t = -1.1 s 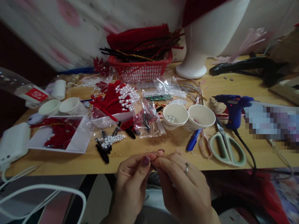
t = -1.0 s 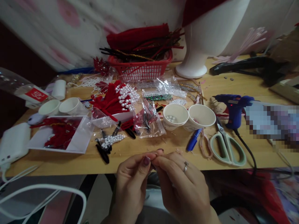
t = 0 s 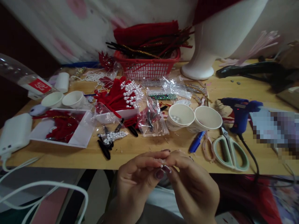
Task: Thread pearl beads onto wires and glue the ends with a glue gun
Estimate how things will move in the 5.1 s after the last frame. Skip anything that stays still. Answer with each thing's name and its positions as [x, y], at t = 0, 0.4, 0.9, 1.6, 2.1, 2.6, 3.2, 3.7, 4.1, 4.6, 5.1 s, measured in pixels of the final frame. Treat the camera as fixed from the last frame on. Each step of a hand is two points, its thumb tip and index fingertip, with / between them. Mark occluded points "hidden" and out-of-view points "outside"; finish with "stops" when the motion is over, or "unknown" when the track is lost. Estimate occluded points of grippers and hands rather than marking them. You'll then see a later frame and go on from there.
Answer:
white cord strung with beads: [164, 167] [166, 166] [155, 163] [139, 159] [141, 166] [148, 150] [144, 148] [147, 145] [148, 148] stops
left hand: [163, 170]/[159, 168] [164, 167]/[160, 165] [152, 157]/[150, 160] [126, 140]/[119, 138] [139, 144]/[132, 144] [146, 145]/[140, 144] [147, 142]/[144, 144] [148, 140]/[147, 141] [148, 141]/[148, 143] [153, 141]/[151, 147] [150, 145]/[147, 144]
right hand: [165, 164]/[161, 168] [165, 163]/[160, 166] [159, 161]/[152, 166] [222, 136]/[217, 135] [230, 125]/[224, 128] [209, 148]/[201, 143] [170, 158]/[169, 166] [154, 159]/[143, 158] [154, 162]/[156, 179] [155, 165]/[154, 183] [157, 166]/[157, 183]

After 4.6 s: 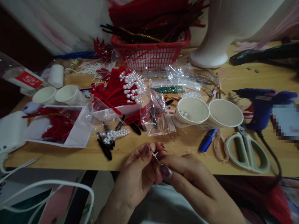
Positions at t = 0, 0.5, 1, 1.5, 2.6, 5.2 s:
white cord strung with beads: [155, 154] [154, 153] [156, 146] [152, 158] [134, 161] [121, 149]
thin metal needle: [158, 160] [156, 159] [166, 168] [176, 142] hidden hidden
left hand: [159, 143]/[157, 148] [157, 149]/[153, 146] [153, 142]/[147, 146] [144, 137]/[146, 145] [162, 142]/[163, 151] [161, 151]/[160, 154]
right hand: [163, 171]/[162, 193] [165, 172]/[166, 193] [174, 168]/[165, 174] [187, 148]/[177, 146] [165, 161]/[164, 151] outside/[294, 147]

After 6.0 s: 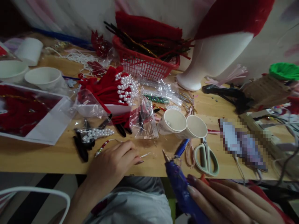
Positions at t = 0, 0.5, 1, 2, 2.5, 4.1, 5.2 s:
blue hot glue gun: [195, 153] [163, 184] [168, 179] [165, 187] [158, 188] hidden [156, 191]
left hand: [140, 157]/[136, 160] [140, 157]/[136, 160] [140, 156]/[136, 160] [139, 159]/[135, 166] [137, 158]/[133, 166] [131, 155]/[128, 164] [131, 155]/[127, 166]

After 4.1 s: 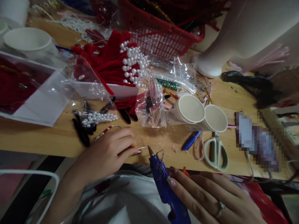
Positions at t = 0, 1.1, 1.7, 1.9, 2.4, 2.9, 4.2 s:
blue hot glue gun: hidden [163, 185] [163, 187] [165, 183] [165, 188] [161, 193] [160, 195]

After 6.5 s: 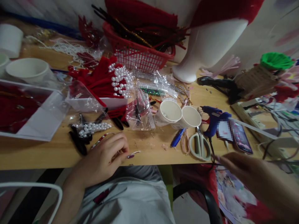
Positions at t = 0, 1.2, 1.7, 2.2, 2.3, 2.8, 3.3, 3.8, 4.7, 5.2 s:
white cord strung with beads: [101, 138] [103, 139] [106, 139] [135, 149] [104, 143] [104, 143] [104, 142] [104, 142] [103, 140] [102, 140]
left hand: [125, 147]/[124, 157] [130, 153]/[126, 163] [141, 151]/[139, 162] [131, 150]/[132, 160] [131, 151]/[132, 163] [145, 167]/[141, 172] [147, 165]/[143, 172] [148, 156]/[142, 169] [151, 159]/[143, 166] [142, 155]/[136, 164]
right hand: [216, 159]/[221, 169] [142, 155]/[146, 163] [157, 157]/[159, 168] [187, 150]/[187, 163] [196, 151]/[194, 159] [157, 161]/[153, 154] [163, 162]/[162, 157] [162, 164]/[166, 162] [163, 155]/[166, 153] [235, 146]/[228, 148]

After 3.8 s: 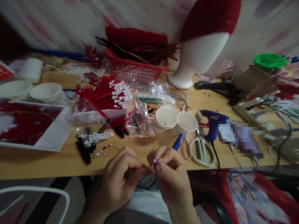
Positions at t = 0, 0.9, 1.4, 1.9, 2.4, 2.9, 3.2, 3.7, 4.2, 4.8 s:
left hand: [145, 161]/[140, 174] [146, 163]/[140, 172] [138, 160]/[134, 169] [145, 161]/[140, 168] [124, 144]/[127, 150] [126, 142]/[135, 148] [126, 139]/[135, 146] [133, 141]/[139, 150] [134, 142]/[140, 152] [133, 146]/[142, 152]
right hand: [154, 167]/[160, 166] [157, 159]/[159, 157] [217, 147]/[215, 150] [150, 154]/[150, 149] [151, 156]/[149, 158] [133, 154]/[131, 164] [131, 156]/[130, 165] [136, 153]/[138, 169] [138, 154]/[138, 171] [138, 153]/[143, 171]

